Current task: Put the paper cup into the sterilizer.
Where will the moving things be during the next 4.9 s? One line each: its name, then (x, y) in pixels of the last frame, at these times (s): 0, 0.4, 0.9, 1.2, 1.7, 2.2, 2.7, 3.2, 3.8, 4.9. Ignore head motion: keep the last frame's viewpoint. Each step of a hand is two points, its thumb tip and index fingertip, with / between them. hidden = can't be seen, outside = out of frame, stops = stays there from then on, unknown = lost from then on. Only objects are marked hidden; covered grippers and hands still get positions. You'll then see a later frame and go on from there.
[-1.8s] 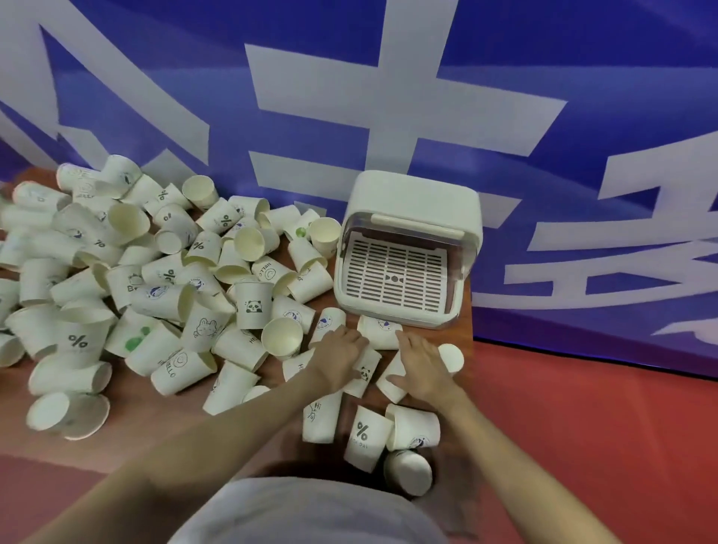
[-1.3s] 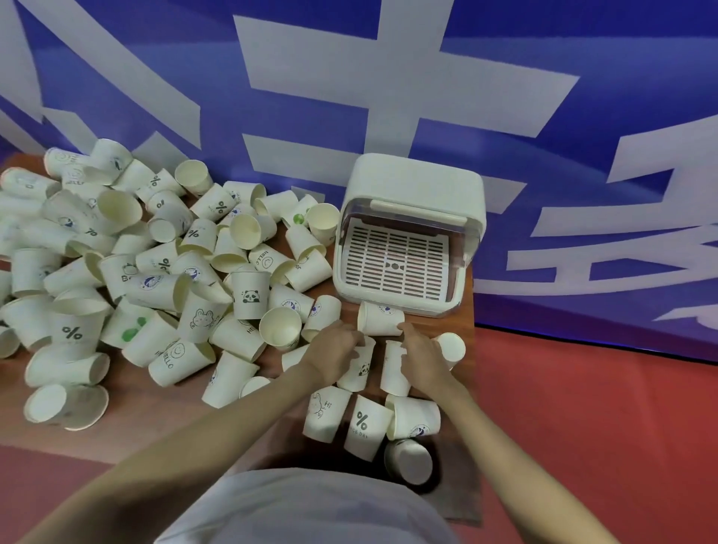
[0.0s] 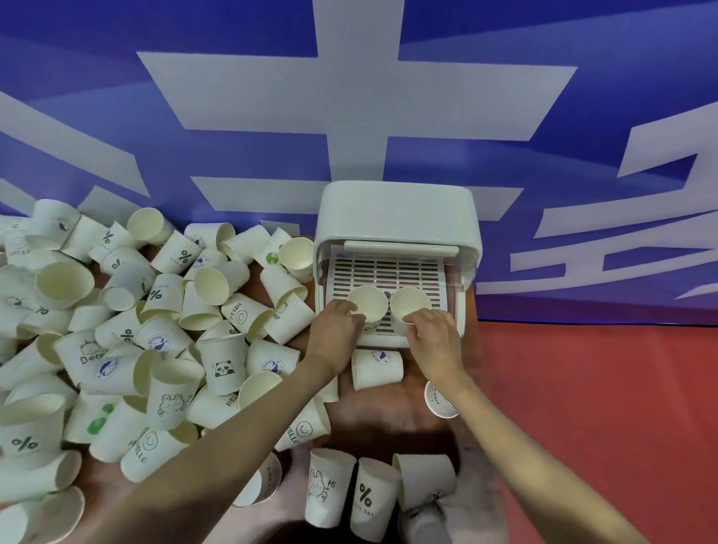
paper cup with blue logo: (377, 368) (377, 368) (377, 368) (379, 370) (387, 375) (358, 313) (364, 299) (365, 312) (365, 320) (365, 320)
paper cup with HELLO smiley: (441, 399) (441, 399) (441, 401) (440, 394) (452, 405) (452, 351) (422, 301) (411, 312) (410, 320) (410, 320)
paper cup with percent sign: (375, 498) (375, 498) (375, 498) (375, 498) (375, 498) (375, 498) (375, 498) (375, 498) (375, 498) (385, 433)
paper cup with blue logo: (424, 479) (424, 479) (424, 479) (424, 479) (424, 479) (424, 479) (424, 479) (424, 479) (424, 479) (431, 439)
left hand: (358, 321)/(361, 318) (354, 344)/(348, 320) (365, 381)/(351, 370) (363, 382)/(353, 371) (364, 386)/(363, 364) (337, 341)/(354, 328) (348, 329)/(360, 317) (348, 344)/(363, 328) (368, 472)/(369, 445) (366, 446)/(374, 442)
right hand: (415, 329)/(407, 325) (426, 344)/(424, 326) (443, 415)/(440, 370) (441, 416)/(454, 386) (447, 421)/(449, 374) (445, 368)/(456, 365) (415, 324)/(420, 323) (405, 330)/(410, 324) (417, 448)/(407, 409) (440, 437)/(439, 432)

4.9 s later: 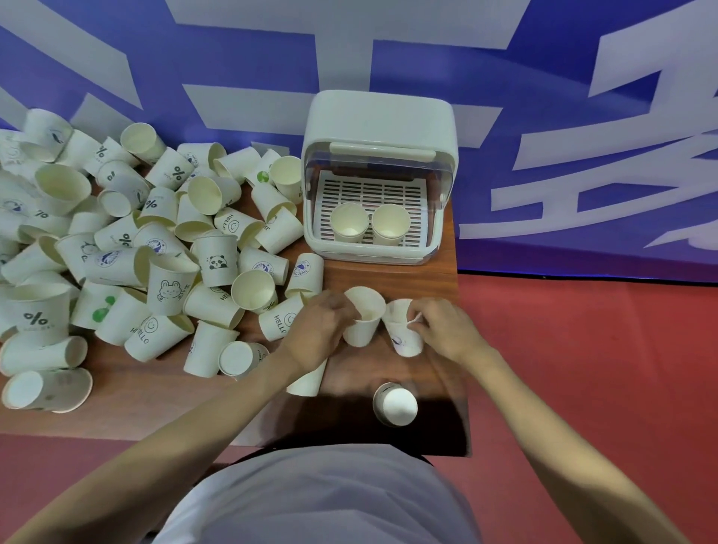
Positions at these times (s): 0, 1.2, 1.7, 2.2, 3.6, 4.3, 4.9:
paper cup with percent sign: (362, 314) (354, 209) (349, 220) (349, 220) (349, 220) (349, 220) hidden
paper cup with blue logo: (404, 326) (392, 213) (389, 221) stops
paper cup with Hi cartoon: (307, 379) (307, 379) (307, 379) (311, 368) (315, 355) (315, 356) (340, 205)
white paper cup: (395, 404) (395, 404) (395, 404) (390, 409) (380, 355) (387, 360) (416, 214)
left hand: (346, 324)/(353, 320) (341, 231)/(344, 226) (319, 282)/(324, 262) (312, 377)/(324, 341) (297, 383)/(298, 378) (313, 384)/(318, 342) (349, 227)/(339, 179)
right hand: (411, 322)/(411, 319) (400, 232)/(401, 231) (392, 272)/(392, 252) (356, 395)/(386, 353) (375, 365)/(382, 354) (379, 374)/(391, 329) (404, 223)/(414, 187)

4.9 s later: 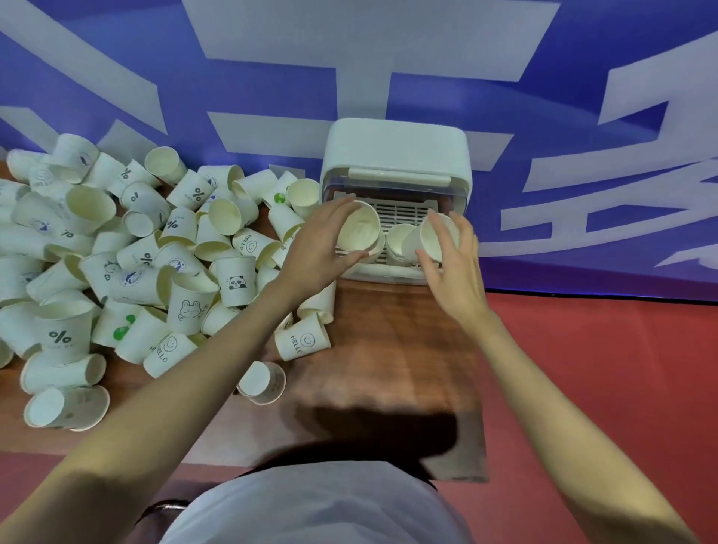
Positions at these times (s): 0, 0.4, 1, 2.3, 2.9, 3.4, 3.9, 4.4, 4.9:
white paper cup: (433, 238) (417, 230) (409, 240) (409, 240) (409, 240) hidden hidden hidden hidden
paper cup with panda print: (236, 279) (236, 279) (236, 279) (235, 280) (245, 264) (357, 206) (370, 222) (365, 236) (365, 236)
paper cup with HELLO smiley: (302, 338) (302, 338) (302, 338) (304, 348) (368, 306) (427, 219) (417, 228) (409, 238) (409, 238)
left hand: (369, 251)/(360, 205) (372, 249)/(369, 207) (346, 265)/(342, 226) (216, 267)/(219, 257) (225, 258)/(229, 254) (344, 223)/(344, 222) (362, 239)/(362, 236) (339, 255)/(339, 238) (280, 319)/(273, 280)
right hand: (422, 248)/(432, 213) (408, 239)/(412, 210) (394, 270)/(398, 238) (318, 344)/(315, 331) (385, 315)/(379, 308) (437, 237)/(436, 234) (422, 244)/(421, 243) (400, 262)/(403, 245) (321, 321)/(326, 283)

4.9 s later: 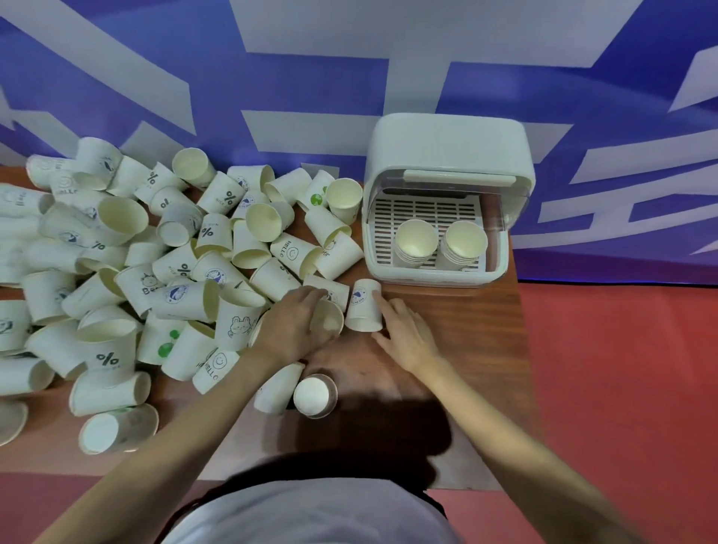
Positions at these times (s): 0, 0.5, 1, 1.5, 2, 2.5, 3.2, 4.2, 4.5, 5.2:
white paper cup: (325, 320) (328, 321) (382, 257) (423, 231) (417, 243) (418, 238) (418, 238) (418, 238) hidden hidden
paper cup with blue logo: (363, 305) (377, 323) (482, 247) (488, 235) (461, 245) (463, 243) (463, 243) (463, 243) hidden hidden
paper cup with rabbit cartoon: (239, 317) (239, 317) (239, 317) (239, 317) (239, 317) (239, 317) (243, 306) (304, 274) (392, 220) (433, 213)
paper cup with blue logo: (329, 290) (329, 290) hidden hidden hidden hidden (306, 293) (389, 270) (483, 222) (475, 233)
left hand: (335, 332)/(324, 291) (337, 342)/(332, 297) (397, 280)/(389, 229) (431, 251)/(429, 202) (423, 261)/(423, 219) (352, 272)/(343, 244) (245, 336)/(244, 311) (293, 286)/(295, 281) (382, 244)/(383, 241) (422, 236)/(424, 231)
right hand: (373, 331)/(376, 290) (393, 311)/(390, 305) (515, 241)/(501, 242) (515, 231)/(504, 244) (489, 241)/(486, 247) (426, 271)/(434, 255) (327, 305)/(296, 276) (395, 290)/(404, 284) (483, 246)/(490, 244) (470, 256)/(477, 255)

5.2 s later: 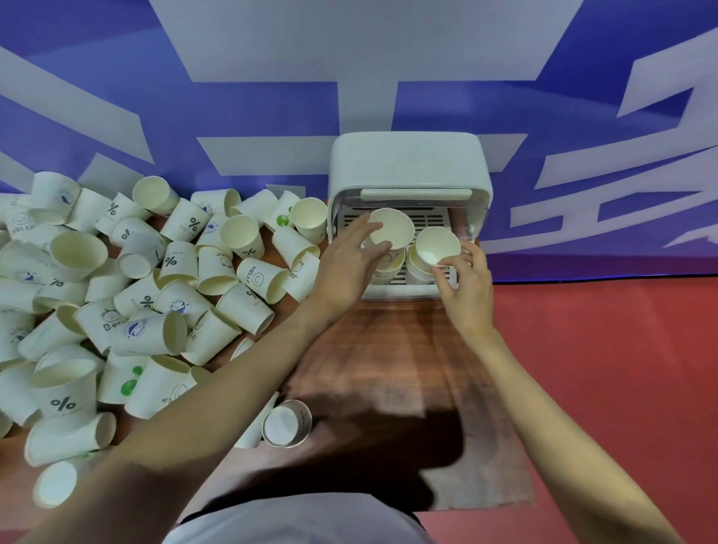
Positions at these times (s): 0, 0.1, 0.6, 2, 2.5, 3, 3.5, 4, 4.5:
paper cup with rabbit cartoon: (389, 232) (392, 231) (386, 255) (371, 263) (371, 263) hidden hidden hidden hidden
paper cup with blue logo: (434, 249) (432, 250) (429, 254) (413, 266) (413, 266) hidden hidden hidden hidden
paper cup with blue logo: (256, 424) (256, 424) (256, 424) (248, 418) (246, 378) (349, 248) (390, 240) (384, 253) (382, 253)
white printed paper cup: hidden hidden hidden (265, 366) (319, 338) (436, 247) (443, 242) (429, 253) (426, 252)
left hand: (381, 256)/(383, 250) (384, 255)/(385, 252) (374, 273)/(375, 272) (233, 415)/(248, 383) (227, 382)/(234, 379) (325, 275)/(327, 269) (369, 257)/(373, 253) (365, 272)/(362, 258) (226, 300)/(223, 281)
right hand: (434, 271)/(441, 269) (432, 272)/(439, 270) (431, 273)/(438, 269) (276, 355)/(249, 337) (331, 342)/(327, 333) (451, 263)/(449, 257) (450, 260)/(449, 254) (429, 278)/(432, 260) (310, 294)/(305, 262)

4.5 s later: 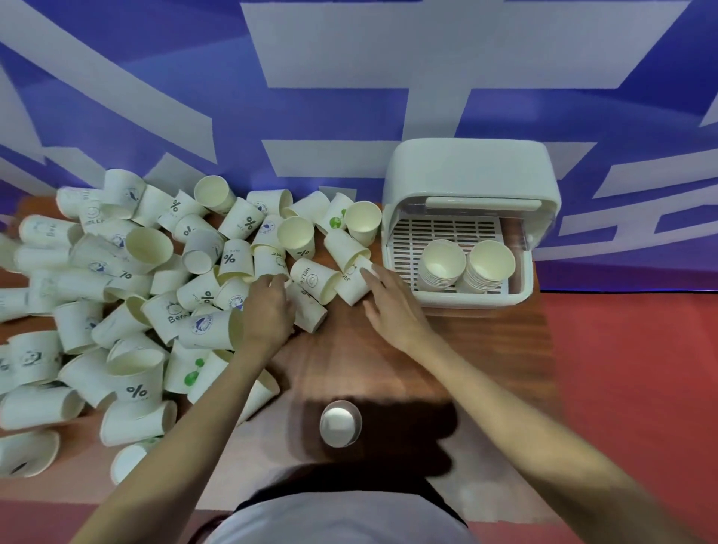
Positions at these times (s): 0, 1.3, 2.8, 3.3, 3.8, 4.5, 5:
white printed paper cup: (304, 307) (348, 296) (445, 258) (445, 258) (445, 258) hidden hidden
paper cup with Bear print: (355, 280) (426, 278) (492, 262) (492, 262) (492, 262) (492, 262) hidden
paper cup with blue logo: (212, 329) (212, 329) (212, 329) (215, 328) (217, 327) (322, 275) (462, 239)
paper cup with HELLO smiley: (315, 279) (315, 279) (315, 279) (315, 279) (313, 279) (405, 269) (531, 239)
left hand: (287, 300)/(283, 282) (336, 309)/(344, 295) (401, 284)/(406, 268) (244, 324)/(221, 309) (226, 334)/(197, 319) (312, 274)/(304, 259) (452, 234)/(449, 225)
right hand: (368, 299)/(364, 266) (438, 291)/(430, 278) (465, 295)/(458, 281) (349, 321)/(345, 305) (319, 290)/(325, 295) (415, 289)/(414, 285) (534, 268)/(534, 259)

